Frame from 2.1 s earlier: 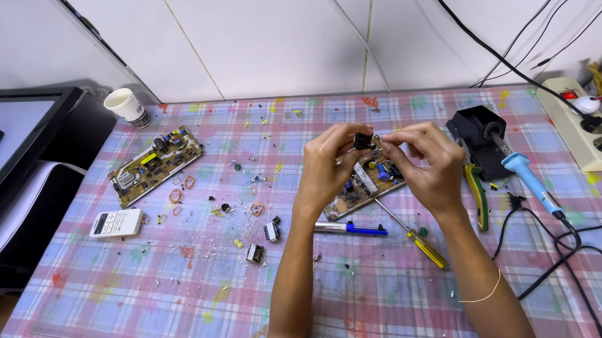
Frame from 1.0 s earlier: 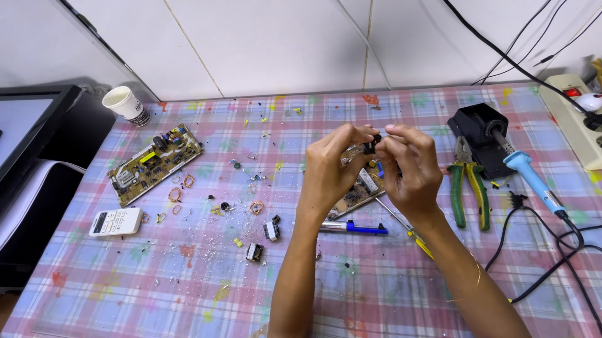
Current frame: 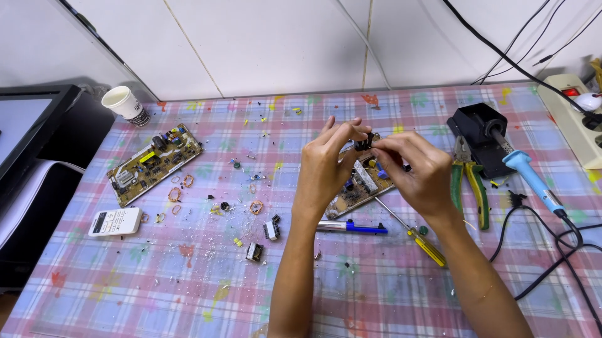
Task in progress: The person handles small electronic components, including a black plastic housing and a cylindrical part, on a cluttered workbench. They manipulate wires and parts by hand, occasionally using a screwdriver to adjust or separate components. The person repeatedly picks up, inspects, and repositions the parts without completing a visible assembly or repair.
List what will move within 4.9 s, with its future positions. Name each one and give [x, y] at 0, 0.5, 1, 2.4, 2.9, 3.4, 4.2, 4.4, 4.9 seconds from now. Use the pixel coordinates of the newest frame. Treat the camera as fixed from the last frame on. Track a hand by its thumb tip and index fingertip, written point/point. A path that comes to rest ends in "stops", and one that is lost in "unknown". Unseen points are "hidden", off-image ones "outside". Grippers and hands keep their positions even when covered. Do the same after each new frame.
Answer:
small black transformer with copper coil: [364, 142] [367, 141] [370, 142] [384, 136] [386, 141] [393, 144] [397, 130] [388, 135] [419, 118]
thin copper wire strand: [468, 225] [483, 297] [498, 308] hidden [376, 254] [363, 201] [343, 120] [360, 127] [402, 154]
left hand: [367, 148]/[365, 140] [373, 151]/[366, 139] [375, 152]/[368, 140] [371, 145]/[369, 132] [375, 145]/[376, 151] [377, 152]/[372, 150] [390, 162]/[381, 142] [391, 158]/[392, 152] [408, 196]/[408, 172]
right hand: [375, 146]/[374, 146] [380, 140]/[385, 141] [385, 146]/[387, 146] [387, 144]/[386, 115] [384, 155]/[385, 125] [384, 161]/[388, 131] [391, 141]/[392, 115] [384, 143]/[382, 120] [413, 119]/[413, 105]

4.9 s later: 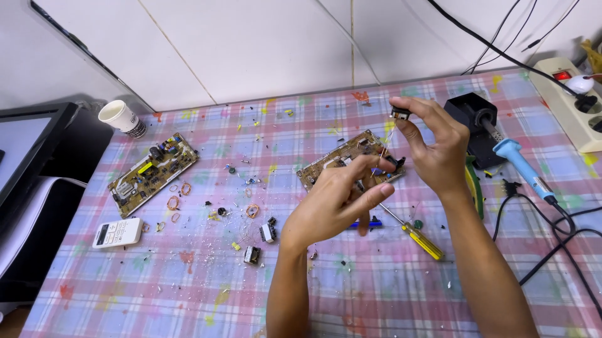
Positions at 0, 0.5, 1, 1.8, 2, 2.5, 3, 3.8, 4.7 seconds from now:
small black transformer with copper coil: [400, 114] [399, 112] [409, 107] [413, 103] [404, 108] [380, 128] [370, 154] [367, 157] [362, 145]
thin copper wire strand: [384, 150] [387, 168] [353, 187] [248, 205] [247, 214] [381, 160] [370, 181] [365, 249] [364, 244]
left hand: [390, 192]/[391, 168] [375, 189]/[383, 138] [303, 235]/[308, 231] [167, 225]/[125, 252] [169, 228]/[140, 251] [336, 198]/[330, 179] [367, 166]/[367, 146] [362, 165]/[367, 151] [359, 155]/[354, 146]
right hand: [395, 115]/[393, 101] [394, 119]/[394, 100] [403, 114]/[405, 95] [411, 109]/[409, 91] [401, 114]/[400, 97] [381, 142]/[380, 118] [379, 171]/[383, 140] [381, 166]/[379, 147] [366, 182]/[374, 147]

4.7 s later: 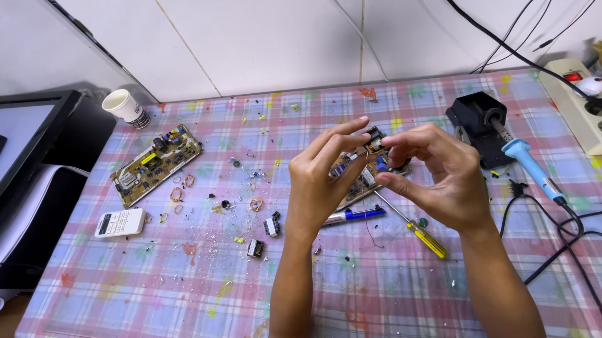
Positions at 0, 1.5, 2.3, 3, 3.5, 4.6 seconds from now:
small black transformer with copper coil: [374, 141] [382, 146] [356, 136] [332, 171] [336, 181] [370, 164]
small green disc component: [422, 222] [422, 222] [422, 222] [422, 222] hidden [411, 157]
thin copper wire strand: [373, 240] [347, 112] [420, 156] hidden hidden hidden
left hand: [371, 151]/[367, 141] [381, 159]/[372, 149] [356, 148]/[353, 141] [331, 182]/[329, 173] [335, 190]/[327, 176] [362, 168]/[374, 145]
right hand: [377, 179]/[386, 144] [398, 165]/[397, 146] [399, 153]/[394, 142] [393, 191]/[395, 184] [442, 213]/[421, 214] [416, 156]/[425, 153]

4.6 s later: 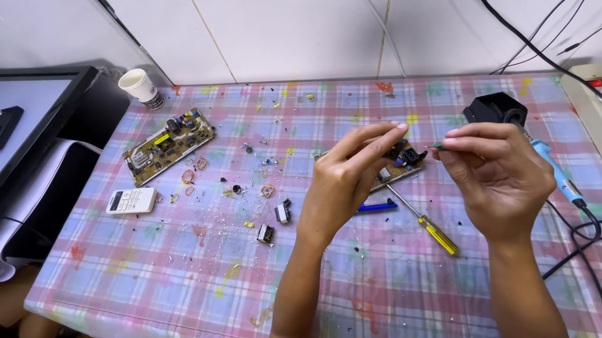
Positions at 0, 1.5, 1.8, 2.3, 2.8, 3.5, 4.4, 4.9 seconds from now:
small black transformer with copper coil: [395, 150] [420, 150] [426, 151] [411, 143] [419, 149] [405, 158] [409, 161] [411, 160]
small green disc component: [438, 146] [431, 150] [435, 156] [455, 145] [451, 148] [434, 165] [430, 158] hidden
thin copper wire strand: hidden hidden [454, 253] hidden hidden hidden [374, 294] [383, 296]
left hand: [386, 155]/[403, 130] [415, 157]/[414, 147] [420, 159]/[418, 150] [408, 151]/[401, 140] [418, 157]/[420, 132] [394, 162]/[408, 145] [402, 166]/[408, 151] [409, 165]/[412, 153]
right hand: [442, 145]/[452, 143] [429, 156]/[439, 161] [429, 162]/[437, 170] [457, 146]/[473, 148] [452, 147]/[461, 147] [446, 178]/[433, 176] [435, 165]/[431, 163] [438, 163]/[422, 163]

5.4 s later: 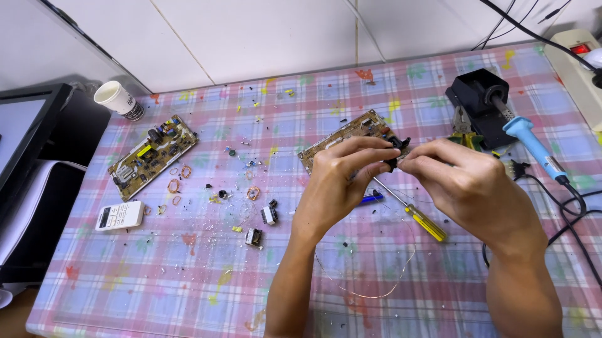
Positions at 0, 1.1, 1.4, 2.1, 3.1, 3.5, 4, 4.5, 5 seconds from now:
small black transformer with copper coil: [390, 158] [381, 153] [381, 154] [379, 156] [381, 152] [381, 144] [361, 140] [375, 145] [379, 150]
small green disc component: hidden [399, 154] [394, 154] hidden hidden hidden [401, 137] [394, 145] [393, 145]
thin copper wire strand: [374, 297] [367, 313] [375, 310] [375, 309] [392, 327] [404, 309] [404, 314] [408, 325] [407, 319]
left hand: [387, 164]/[397, 152] [374, 159]/[382, 144] [375, 161]/[381, 144] [373, 162]/[379, 146] [379, 157]/[385, 141] [389, 152]/[386, 138] [360, 152]/[363, 128] [373, 158]/[378, 133] [377, 162]/[382, 139]
right hand: [415, 167]/[405, 165] [409, 161]/[406, 158] [405, 162]/[401, 158] [404, 161]/[393, 160] [396, 153]/[393, 146] [393, 146]/[394, 147] [407, 137]/[408, 131] [397, 149]/[404, 145] [399, 154]/[402, 149]

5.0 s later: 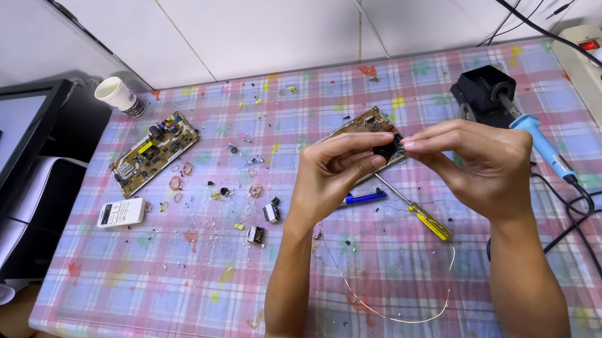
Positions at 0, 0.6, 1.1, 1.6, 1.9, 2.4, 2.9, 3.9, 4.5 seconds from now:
small black transformer with copper coil: [386, 149] [385, 151] [383, 142] [371, 130] [371, 130] [391, 135] [392, 140] [399, 163] [390, 162]
small green disc component: [400, 145] [400, 154] hidden hidden hidden [431, 123] [413, 138] [416, 156] [418, 154]
thin copper wire strand: [414, 322] [421, 329] [420, 304] [409, 277] [397, 259] [405, 280] [417, 312] [421, 336] [392, 334]
left hand: [383, 162]/[388, 138] [384, 166]/[384, 139] [384, 153]/[383, 134] [378, 135]/[377, 122] [376, 138]/[371, 117] [392, 144]/[389, 120] [389, 147]/[393, 126] [398, 172]/[402, 147] [386, 173]/[389, 145]
right hand: [406, 153]/[409, 149] [412, 161]/[411, 158] [402, 149]/[395, 147] [388, 130]/[382, 134] [384, 132]/[380, 133] [436, 123]/[441, 123] [416, 141]/[426, 134] [424, 162]/[428, 153] [425, 158]/[430, 146]

